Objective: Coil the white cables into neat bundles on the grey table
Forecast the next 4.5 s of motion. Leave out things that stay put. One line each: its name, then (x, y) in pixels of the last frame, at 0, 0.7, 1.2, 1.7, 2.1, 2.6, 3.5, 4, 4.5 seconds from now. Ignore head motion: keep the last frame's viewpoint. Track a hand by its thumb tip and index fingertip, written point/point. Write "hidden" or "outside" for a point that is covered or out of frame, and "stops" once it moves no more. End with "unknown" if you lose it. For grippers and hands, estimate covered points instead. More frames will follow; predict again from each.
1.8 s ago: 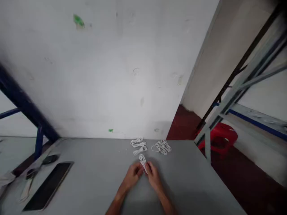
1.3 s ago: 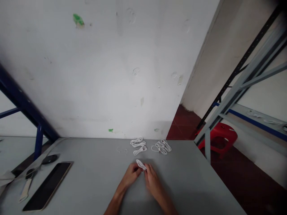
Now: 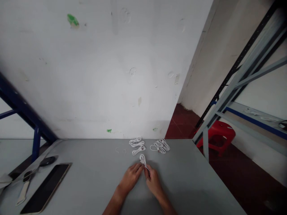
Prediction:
left hand: (142, 172)/(145, 168) (141, 169)/(143, 170) (144, 166)/(142, 171) (143, 165)/(142, 171) (143, 167)/(143, 168) (142, 167)/(144, 169) (143, 167)/(144, 169) (144, 165)/(143, 171) (143, 165)/(140, 172)

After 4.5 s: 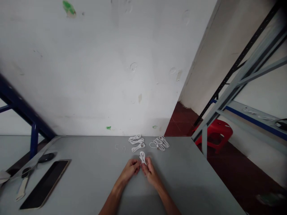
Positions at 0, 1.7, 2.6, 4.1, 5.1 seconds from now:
white cable bundle: (143, 159) (142, 158) (139, 160) (138, 152) (138, 152)
left hand: (143, 161)/(139, 169) (142, 163)/(142, 166) (141, 160)/(139, 162) (138, 182)/(138, 167) (137, 181)/(138, 167)

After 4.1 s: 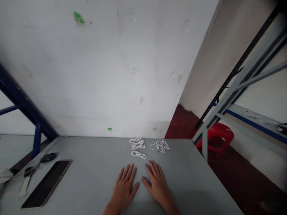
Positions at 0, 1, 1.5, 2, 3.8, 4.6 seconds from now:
white charging cable: (159, 147) (156, 147) (152, 167) (149, 166) (141, 169) (139, 166)
left hand: (138, 184)/(139, 169) (137, 184)/(138, 169) (141, 174)/(143, 166) (143, 163)/(145, 160) (131, 163)/(131, 166) (134, 167)/(136, 172)
right hand: (144, 179)/(145, 165) (155, 150)/(156, 147) (157, 163)/(153, 161) (152, 164)/(148, 161) unknown

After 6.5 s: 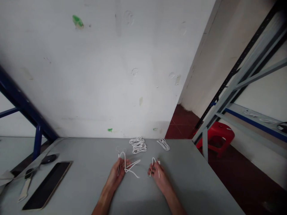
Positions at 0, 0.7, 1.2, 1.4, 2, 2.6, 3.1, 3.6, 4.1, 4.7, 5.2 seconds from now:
white charging cable: (134, 168) (129, 171) (130, 173) (132, 171) (138, 166) (141, 168) (140, 169) (140, 175) (151, 168) (145, 167) (139, 175)
thin white twist tie: (125, 150) (125, 150) (125, 150) (125, 150) (125, 150) (125, 150) (125, 150) (125, 150) (124, 150) (138, 165) (138, 166)
left hand: (122, 158)/(125, 160) (119, 158)/(121, 161) (120, 158)/(122, 161) (122, 159)/(123, 161) (127, 160)/(127, 162) (133, 163)/(138, 164) (135, 164)/(140, 161) (140, 168)/(142, 173) (122, 154)/(124, 153) (139, 166)/(139, 171) (140, 174)/(141, 172)

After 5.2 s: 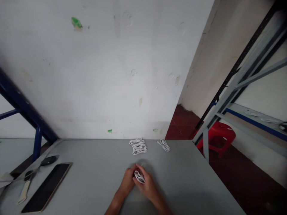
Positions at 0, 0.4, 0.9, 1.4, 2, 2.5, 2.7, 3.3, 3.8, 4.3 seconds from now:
white charging cable: (139, 177) (143, 168) (145, 165) (148, 169) (149, 169) (149, 168) (149, 169) (148, 167) (148, 164) (139, 162)
thin white twist tie: (138, 167) (138, 168) (140, 168) (142, 168) (138, 162) (137, 162) (137, 162) (128, 156) (126, 151) (126, 151)
left hand: (140, 175)/(141, 174) (139, 170)/(140, 172) (142, 170)/(143, 172) (142, 171)/(143, 169) (137, 165)/(136, 171) (136, 165)/(135, 171) (136, 165)/(136, 171) (129, 160)/(130, 161) (131, 163)/(132, 161) (129, 164)/(131, 158)
right hand: (134, 179)/(135, 165) (138, 166)/(139, 170) (142, 162)/(141, 171) (147, 160)/(143, 167) (148, 160)/(143, 165) (152, 159)/(144, 163) (148, 163)/(144, 162) (146, 164)/(143, 162) (144, 164)/(143, 159) (140, 168)/(138, 157)

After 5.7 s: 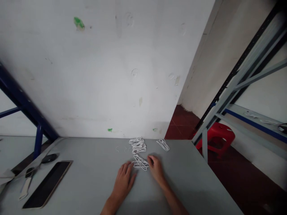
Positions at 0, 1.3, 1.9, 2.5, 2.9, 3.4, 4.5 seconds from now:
white charging cable: (141, 163) (141, 164) (143, 172) (139, 161) (138, 159) (140, 163) (139, 169)
left hand: (135, 174)/(135, 164) (135, 170)/(135, 168) (125, 165)/(124, 168) (133, 164)/(135, 164) (137, 169)/(139, 172) (137, 168)/(138, 173) (129, 165)/(129, 169)
right hand: (148, 158)/(145, 158) (152, 156)/(152, 161) (176, 155)/(174, 159) (148, 164)/(145, 163) (144, 170)/(138, 167) (146, 166)/(142, 168) (154, 169)/(151, 170)

